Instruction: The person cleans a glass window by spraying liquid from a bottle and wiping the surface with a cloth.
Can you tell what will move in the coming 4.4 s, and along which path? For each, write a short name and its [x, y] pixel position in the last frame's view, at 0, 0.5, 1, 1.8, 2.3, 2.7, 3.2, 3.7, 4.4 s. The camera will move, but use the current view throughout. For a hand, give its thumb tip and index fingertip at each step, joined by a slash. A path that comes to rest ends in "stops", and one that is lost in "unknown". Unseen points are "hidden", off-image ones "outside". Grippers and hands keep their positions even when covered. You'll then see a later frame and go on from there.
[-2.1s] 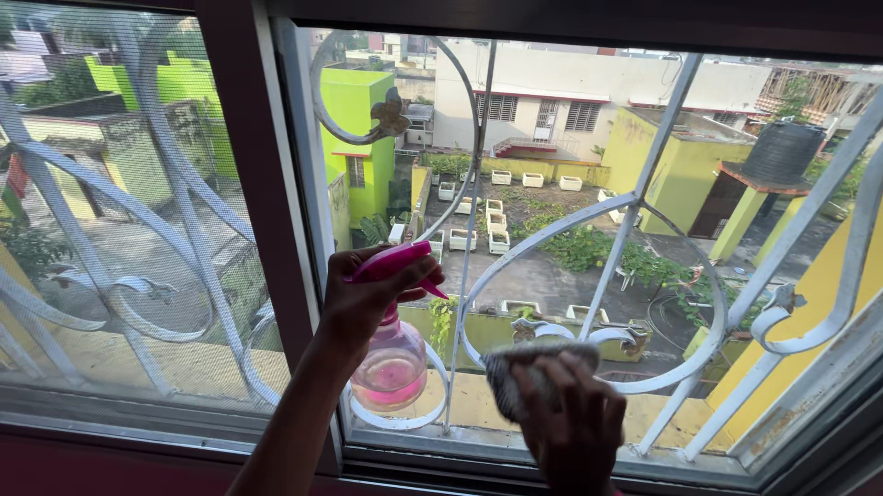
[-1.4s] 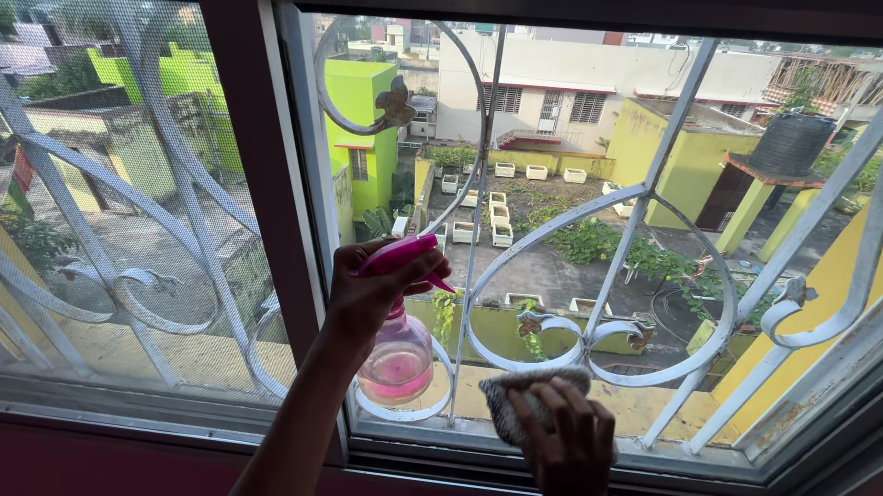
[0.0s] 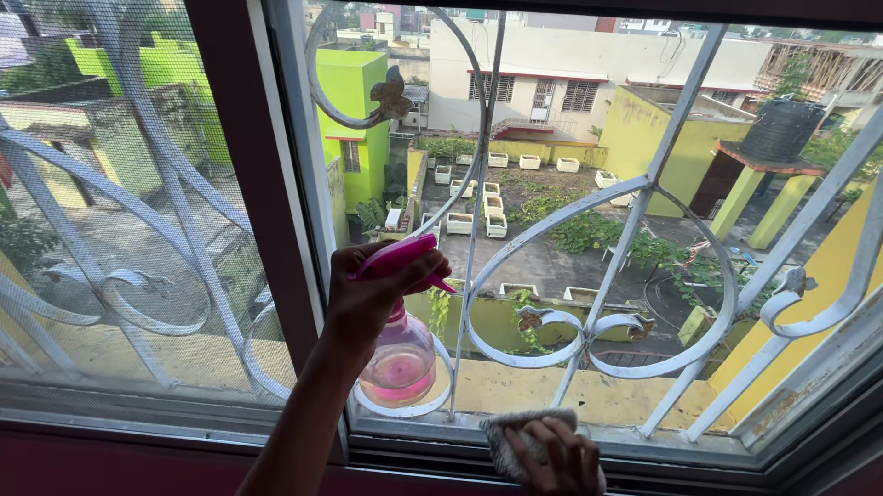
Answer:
grey cleaning cloth: [528, 441] [532, 421] [523, 440] [538, 397] [524, 457] [555, 393] [540, 440] [550, 400] [560, 337]
left hand: [431, 260]/[430, 246] [433, 261]/[432, 247] [430, 264]/[430, 249] [431, 265]/[430, 253] [426, 267]/[426, 253] [428, 264]/[427, 248] [431, 269]/[431, 253] [424, 272]/[424, 256] [430, 276]/[427, 263]
right hand: [525, 453]/[517, 426] [530, 448]/[516, 403] [512, 451]/[501, 425] [523, 421]/[520, 385] [513, 466]/[508, 445] [541, 425]/[538, 379] [531, 457]/[521, 422] [535, 422]/[535, 384] [535, 356]/[540, 320]

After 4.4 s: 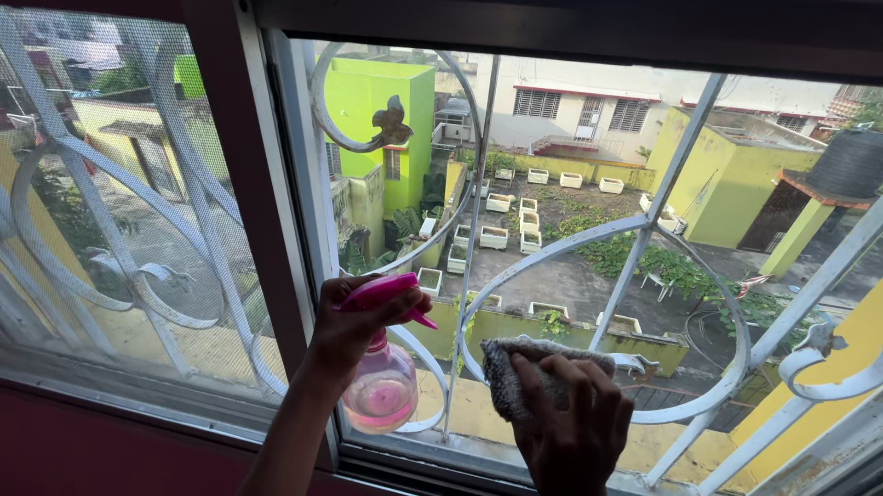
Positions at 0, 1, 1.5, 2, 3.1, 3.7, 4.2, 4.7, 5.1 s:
pink spray bottle: [378, 357] [363, 358] [367, 369] [374, 365] [367, 366] [370, 376] [372, 380] [380, 394] [384, 399]
grey cleaning cloth: [542, 378] [536, 286] [528, 380] [532, 287] [525, 316] [553, 332] [508, 442] [496, 469] [520, 413]
left hand: [412, 301]/[413, 288] [401, 306]/[404, 293] [402, 313]/[406, 302] [403, 304]/[407, 295] [402, 298]/[402, 301] [406, 307]/[410, 306] [405, 317]/[410, 310] [409, 335]/[412, 331] [418, 348]/[422, 345]
right hand: [515, 394]/[521, 357] [500, 326]/[521, 269] [481, 404]/[512, 358] [515, 305]/[523, 259] [499, 336]/[522, 297] [520, 358]/[549, 316] [495, 439]/[504, 421] [489, 465]/[489, 454] [507, 426]/[516, 400]

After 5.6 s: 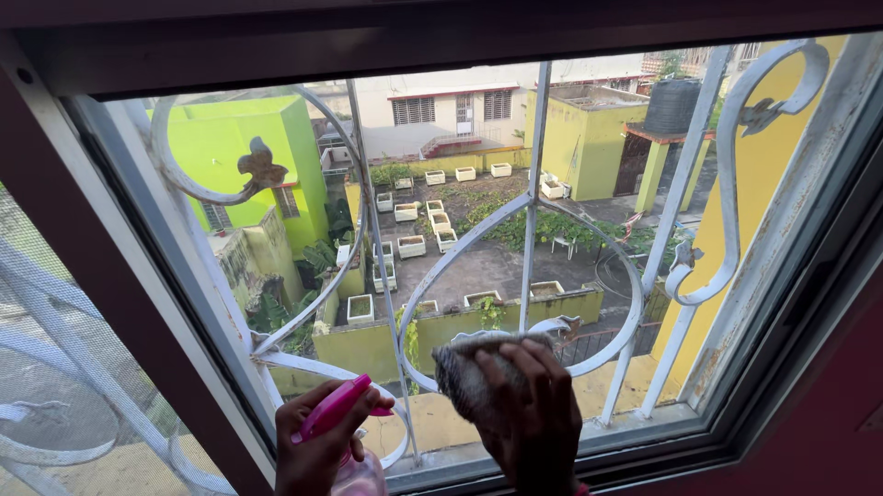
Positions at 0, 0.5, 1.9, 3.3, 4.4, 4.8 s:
grey cleaning cloth: [490, 373] [474, 459] [450, 410] [449, 420] [438, 388] [456, 461]
right hand: [479, 403]/[486, 368] [472, 462]/[469, 446] [432, 439]/[442, 393] [440, 439]/[454, 404] [421, 415]/[433, 375] [459, 460]/[453, 454]

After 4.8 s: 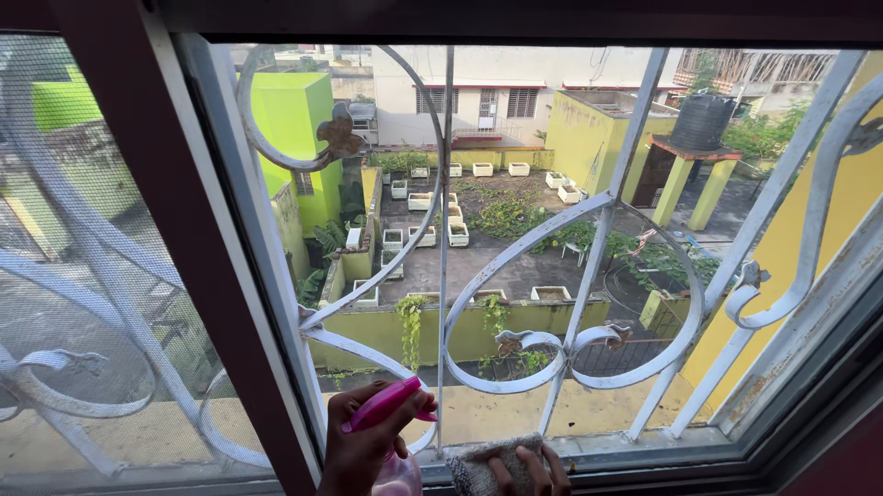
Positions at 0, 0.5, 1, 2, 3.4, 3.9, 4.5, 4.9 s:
pink spray bottle: [390, 455] [387, 459] [393, 458] [391, 458] [398, 435] [382, 422] [361, 419] [323, 424]
grey cleaning cloth: [497, 466] [508, 413] [486, 473] [504, 411] [529, 276] [521, 231] [491, 351] [495, 347]
left hand: [418, 397]/[422, 390] [415, 399]/[419, 391] [417, 404]/[399, 391] [420, 406]/[423, 400] [433, 394]/[431, 384] [420, 372]/[419, 368] [397, 355]/[385, 355] [359, 360]/[337, 353]
right hand: [499, 465]/[496, 459] [492, 441]/[502, 408] [482, 480]/[480, 467] [476, 434]/[497, 398] [497, 305]/[534, 245] [495, 264]/[529, 202] [477, 373]/[486, 335] [480, 364]/[490, 337]

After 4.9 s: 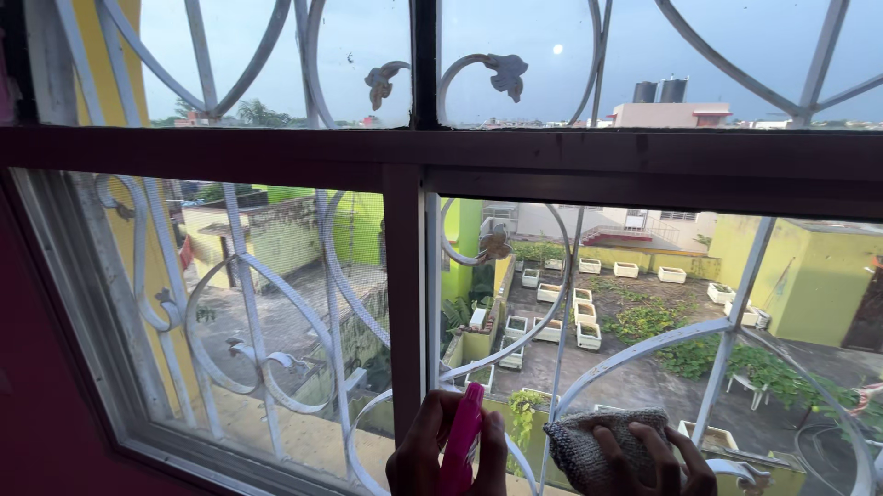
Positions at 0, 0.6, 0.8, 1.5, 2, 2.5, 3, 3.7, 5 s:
pink spray bottle: [458, 457] [473, 412] [477, 415] [456, 425] [458, 428] [475, 461] [502, 467] [504, 485] outside
grey cleaning cloth: [604, 446] [604, 446] [608, 449] [605, 446] [604, 451] [607, 434] [592, 256] [562, 388] [550, 400]
left hand: [489, 416]/[474, 408] [507, 354]/[490, 361] [510, 361]/[493, 361] [489, 377]/[470, 375] [489, 381]/[472, 378] [506, 432]/[492, 420] [524, 451]/[510, 445] [519, 463]/[511, 464] [512, 495]/outside
right hand: [588, 461]/[599, 434] [592, 462]/[599, 431] [595, 461]/[601, 432] [593, 462]/[601, 434] [593, 466]/[600, 435] [590, 448]/[602, 417] [584, 280]/[627, 224] [553, 412]/[566, 369] [539, 423]/[536, 391]

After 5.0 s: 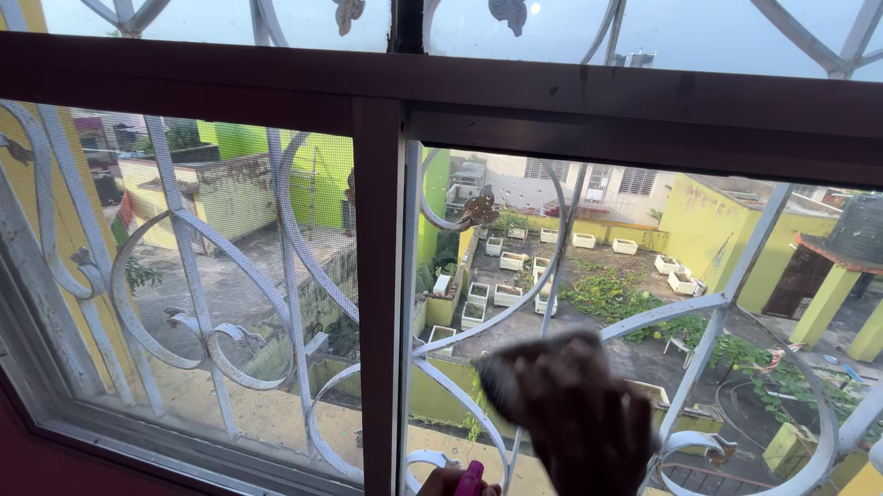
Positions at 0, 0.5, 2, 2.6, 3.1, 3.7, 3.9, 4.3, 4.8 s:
pink spray bottle: [469, 484] [456, 488] [394, 389] [391, 402] [397, 393] [400, 393] [392, 394] stops
grey cleaning cloth: [541, 375] [536, 370] [559, 351] [555, 316] [568, 264] [533, 371] [540, 340] [551, 326] [563, 301]
left hand: [487, 465]/[477, 467] [478, 474]/[466, 473] [439, 326]/[449, 307] [439, 327]/[443, 315] [445, 318]/[449, 314] [450, 323]/[451, 314] [440, 325]/[439, 316] [436, 327]/[435, 318] [434, 325]/[432, 319]
right hand: [528, 399]/[526, 366] [522, 397]/[520, 365] [538, 375]/[545, 337] [521, 336]/[534, 300] [531, 277]/[543, 252] [519, 397]/[517, 355] [528, 370]/[526, 322] [534, 363]/[538, 314] [547, 330]/[551, 285]

